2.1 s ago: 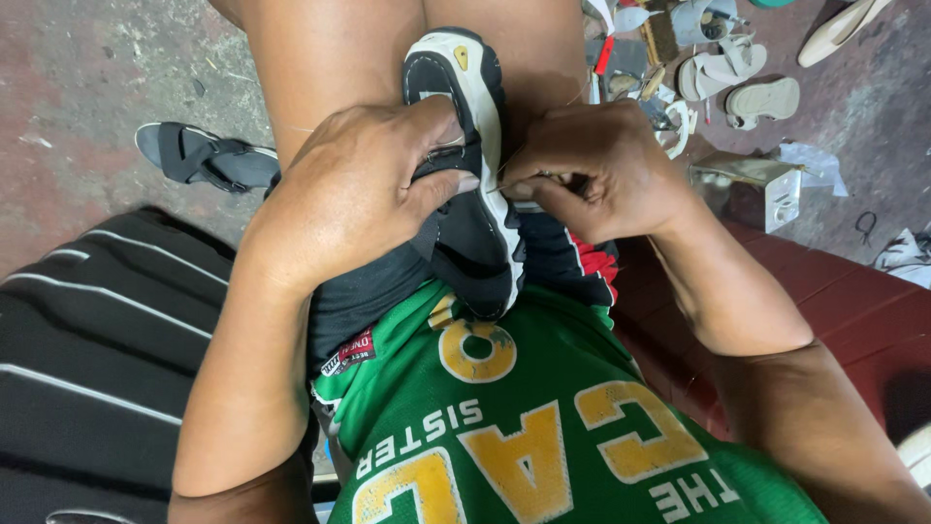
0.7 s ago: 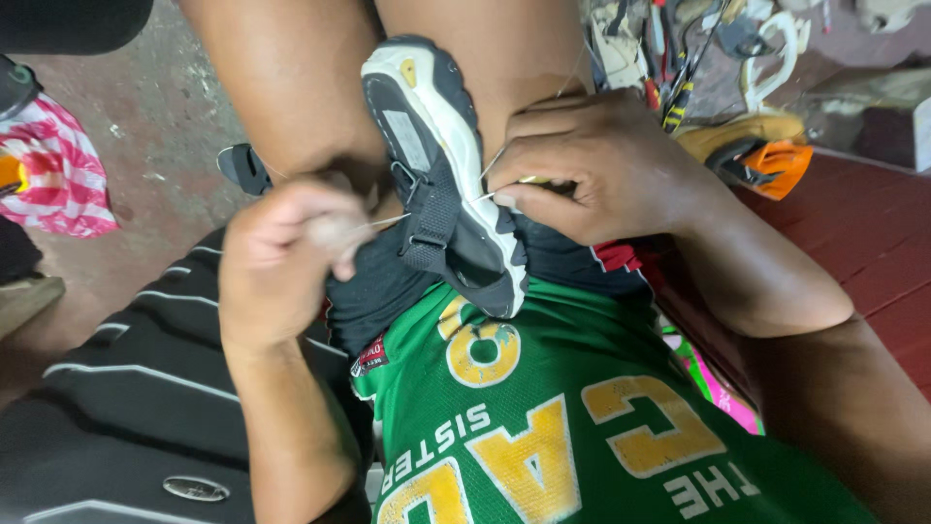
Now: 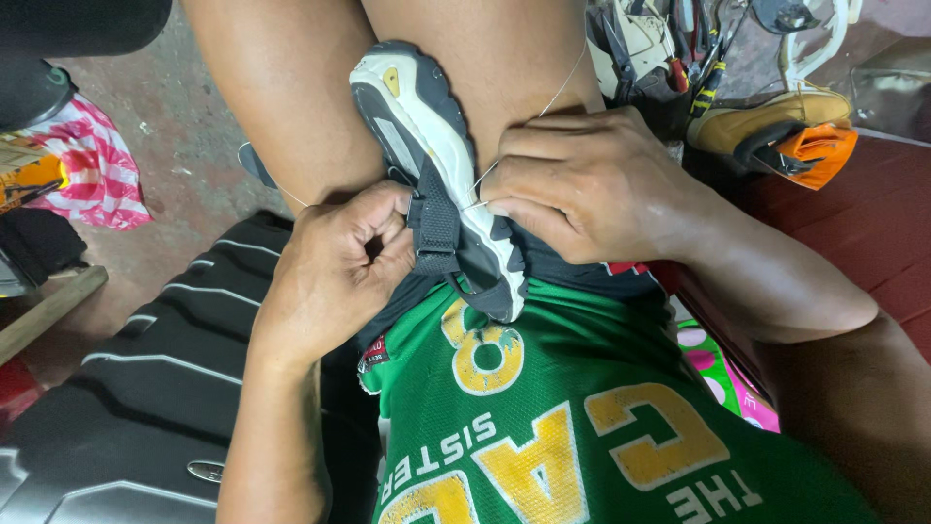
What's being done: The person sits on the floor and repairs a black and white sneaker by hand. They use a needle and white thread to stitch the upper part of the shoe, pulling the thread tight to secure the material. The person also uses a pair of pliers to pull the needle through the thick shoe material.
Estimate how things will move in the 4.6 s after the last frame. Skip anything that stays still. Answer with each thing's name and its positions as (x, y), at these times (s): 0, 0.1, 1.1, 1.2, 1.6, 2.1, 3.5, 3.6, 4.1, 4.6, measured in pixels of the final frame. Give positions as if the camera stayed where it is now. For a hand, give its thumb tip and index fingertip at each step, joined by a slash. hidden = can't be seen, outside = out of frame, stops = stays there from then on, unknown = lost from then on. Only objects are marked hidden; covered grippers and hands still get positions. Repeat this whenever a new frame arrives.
black and white sandal: (439, 182) (439, 181) (437, 157) (441, 156) (451, 184) (468, 191) (461, 186) (430, 144) (447, 180) (450, 187)
stitching awl needle: (484, 202) (482, 203) (567, 188) (565, 188) (541, 212) hidden (549, 239) (516, 254) (516, 211) (542, 199)
white thread: (541, 114) (536, 117) (521, 141) (522, 141) (505, 204) (335, 201) (514, 121) (522, 103) (384, 226) (532, 153)
left hand: (407, 231)/(398, 222) (411, 233)/(394, 231) (495, 248)/(470, 211) (507, 229)/(489, 202) (446, 249)/(431, 186) (524, 264)/(450, 114) (526, 265)/(463, 118) (497, 258)/(472, 150) (338, 215)/(289, 275) (403, 244)/(375, 207)
right hand: (499, 210)/(499, 197) (505, 212)/(501, 195) (539, 210)/(612, 174) (535, 214)/(606, 176) (521, 217)/(520, 185) (524, 195)/(526, 183) (579, 214)/(562, 181) (560, 234)/(536, 189) (472, 256)/(484, 170) (528, 284)/(529, 135)

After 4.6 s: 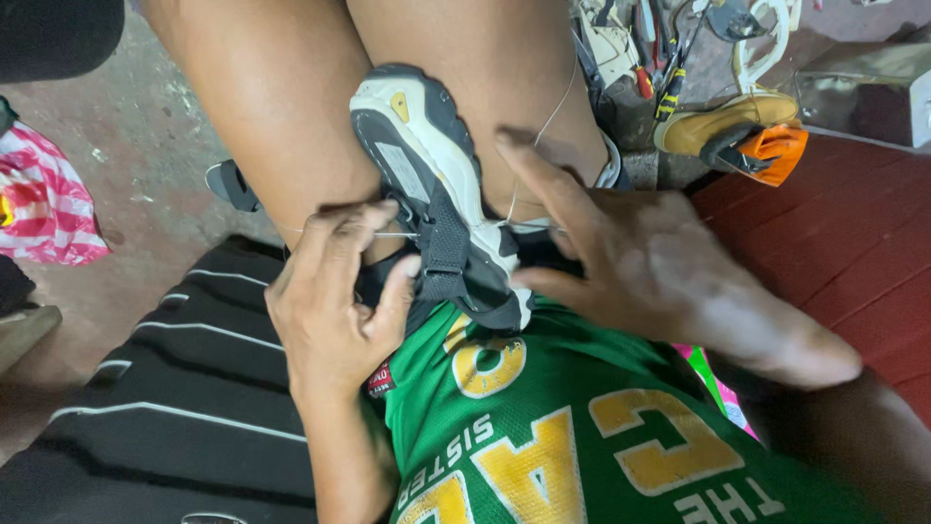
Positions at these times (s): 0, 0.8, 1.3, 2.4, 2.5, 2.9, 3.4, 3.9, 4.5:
black and white sandal: (444, 201) (434, 208) (440, 218) (437, 199) (431, 194) (446, 128) (405, 104) (294, 141) (444, 130)
stitching awl needle: (538, 209) (605, 182) (512, 233) hidden hidden hidden hidden hidden hidden
white thread: (524, 163) (522, 220) (540, 143) (568, 172) (576, 168) (634, 183) (623, 195) (508, 201) (657, 164)
left hand: (399, 260)/(369, 224) (408, 269)/(392, 247) (420, 275)/(383, 285) (399, 213)/(379, 200) (397, 194)/(371, 194) (399, 93)/(361, 96) (352, 87)/(305, 56) (222, 104)/(178, 131) (383, 118)/(344, 155)
right hand: (526, 292)/(520, 145) (561, 200)/(571, 229) (475, 253)/(502, 257) (710, 29)/(684, 25) (679, 50)/(657, 38) (643, 76)/(635, 65) (621, 124)/(626, 114) (640, 125)/(670, 104) (617, 131)/(654, 97)

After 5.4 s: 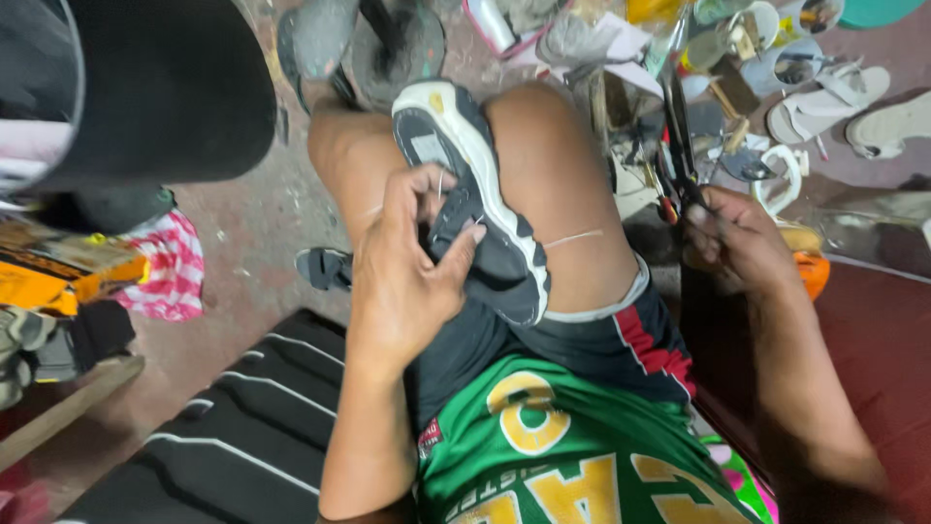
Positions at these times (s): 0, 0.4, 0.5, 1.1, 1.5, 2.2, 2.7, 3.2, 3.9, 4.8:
black and white sandal: (473, 204) (471, 212) (470, 212) (471, 209) (474, 211) (475, 211) (475, 222) (465, 243) (458, 240) (431, 247)
white thread: (572, 237) (563, 247) (564, 249) (568, 250) (569, 251) (569, 245) (427, 198) (397, 206) (499, 253) (452, 280)
large metal scissors: (684, 163) (586, 318) (587, 317) (597, 325) (600, 329) (582, 325) (612, 267) (567, 166) (517, 173) (465, 210)
left hand: (476, 239)/(439, 187) (470, 245)/(446, 198) (470, 245)/(446, 199) (475, 246)/(449, 201) (475, 256)/(451, 206) (465, 263)/(458, 205) (445, 266)/(451, 204) (417, 294)/(413, 218) (417, 281)/(413, 217) (429, 279)/(424, 269)
right hand: (694, 213)/(688, 231) (659, 380)/(645, 356) (640, 383)/(638, 364) (619, 381)/(639, 379) (642, 381)/(630, 370) (611, 381)/(642, 380) (625, 353)/(607, 332) (537, 262)/(524, 208) (517, 261)/(518, 262) (483, 300)/(485, 291)

